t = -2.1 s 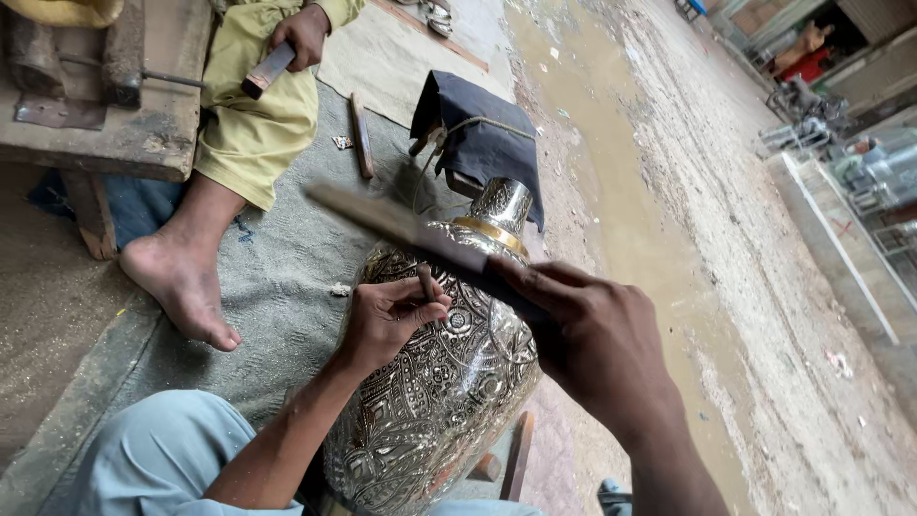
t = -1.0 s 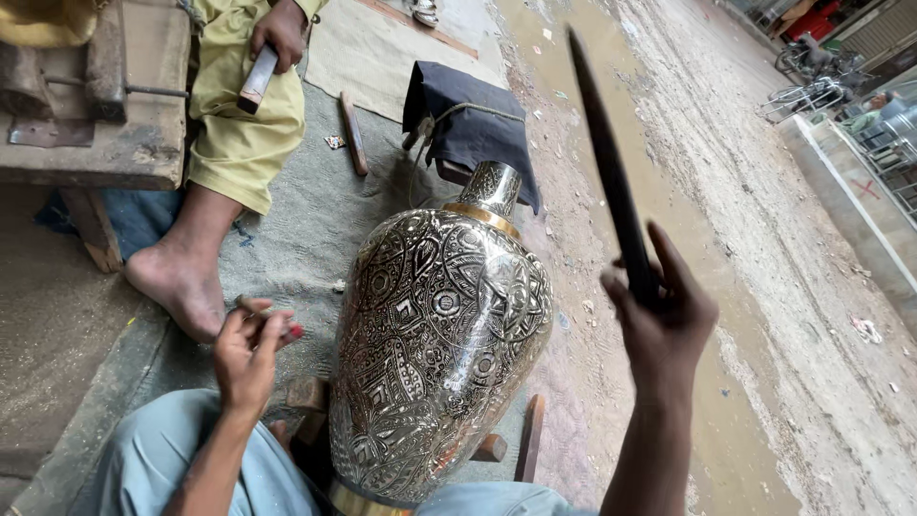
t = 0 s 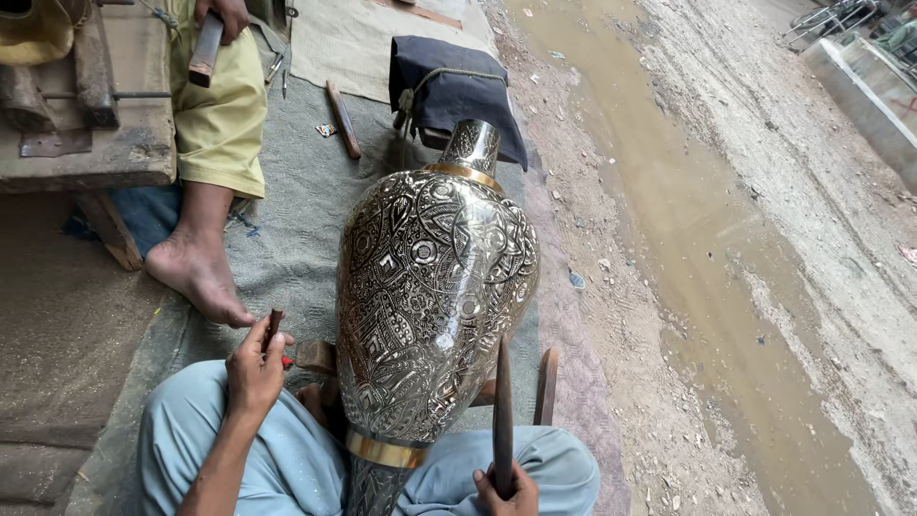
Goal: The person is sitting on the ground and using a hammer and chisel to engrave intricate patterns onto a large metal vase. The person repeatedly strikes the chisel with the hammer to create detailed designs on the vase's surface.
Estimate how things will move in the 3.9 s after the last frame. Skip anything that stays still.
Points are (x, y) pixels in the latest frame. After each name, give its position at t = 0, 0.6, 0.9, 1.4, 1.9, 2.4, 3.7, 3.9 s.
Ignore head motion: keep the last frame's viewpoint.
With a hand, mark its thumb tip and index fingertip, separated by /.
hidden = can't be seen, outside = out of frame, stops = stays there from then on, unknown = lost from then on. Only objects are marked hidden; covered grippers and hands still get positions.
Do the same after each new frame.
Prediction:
long flat wooden mallet stick: (503, 419) (647, 399) (706, 335) (596, 232) (525, 250) (451, 270) (481, 286) (514, 295)
small metal chisel: (272, 330) (366, 287) (425, 284) (437, 283) (438, 282) hidden hidden hidden
left hand: (282, 333)/(281, 311) (385, 296)/(379, 288) (451, 288)/(445, 280) (454, 287)/(446, 272) (453, 293)/(447, 279) (447, 299)/(443, 290) (445, 305)/(439, 294) (450, 309)/(439, 293)
right hand: (470, 462)/(484, 468) (586, 421)/(588, 421) (638, 345)/(640, 347) (574, 278)/(592, 270) (560, 286)/(583, 274) (542, 279)/(523, 261) (558, 287)/(547, 291) (560, 296)/(551, 297)

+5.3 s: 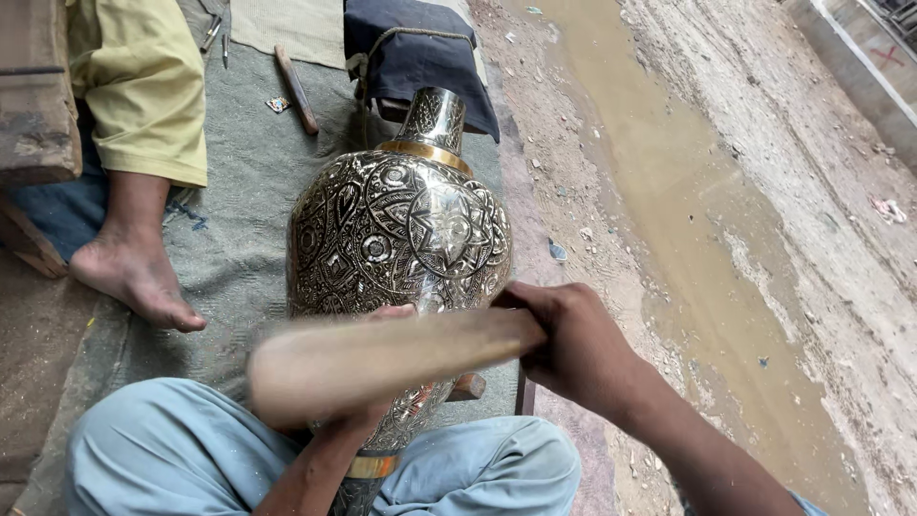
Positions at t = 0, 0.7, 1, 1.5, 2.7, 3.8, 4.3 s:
long flat wooden mallet stick: (423, 355) (453, 330) (484, 344) (536, 341) (555, 337) (536, 369) (592, 394)
small metal chisel: hidden hidden hidden (396, 255) (521, 313) (522, 324) (517, 331)
left hand: (409, 332)/(401, 315) (412, 331)/(410, 312) (419, 330)/(416, 316) (413, 267)/(410, 256) (501, 331)/(510, 313) (497, 340)/(510, 326) (498, 340)/(505, 332)
right hand: (537, 327)/(524, 314) (556, 319)/(540, 300) (562, 341)/(538, 316) (517, 385)/(536, 370) (525, 392)/(533, 390) (506, 425)/(516, 422) (522, 414)/(526, 410)

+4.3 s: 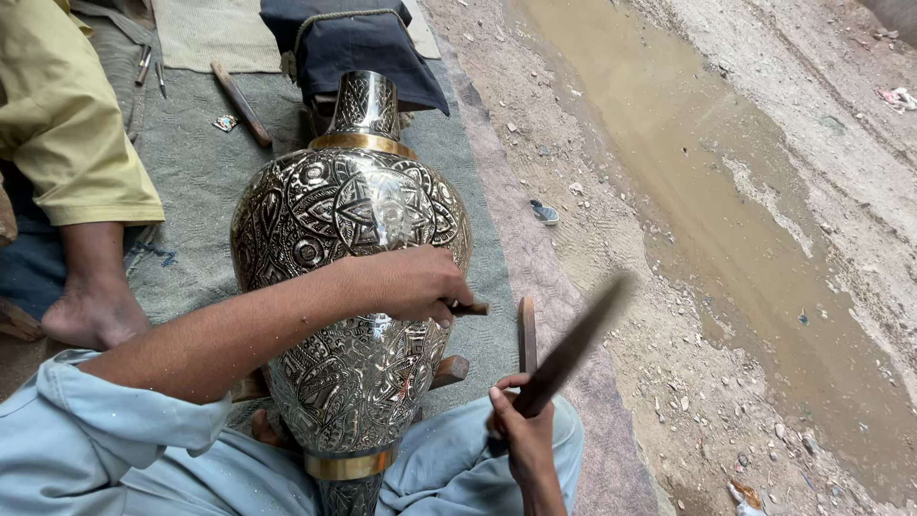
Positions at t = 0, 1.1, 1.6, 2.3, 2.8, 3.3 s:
long flat wooden mallet stick: (563, 358) (535, 359) (495, 351) (513, 366) (559, 376) (491, 370)
small metal chisel: (466, 310) (461, 318) (456, 322) (451, 329) (446, 331) (443, 331)
left hand: (447, 322)/(455, 313) (435, 327)/(438, 315) (433, 334)/(446, 324) (428, 336)/(443, 333) (422, 338)/(429, 333) (420, 346)/(433, 337)
right hand: (496, 391)/(502, 386) (491, 393)/(496, 390) (478, 398)/(486, 395) (471, 392)/(480, 391) (496, 381)/(502, 380) (476, 384)/(484, 380)

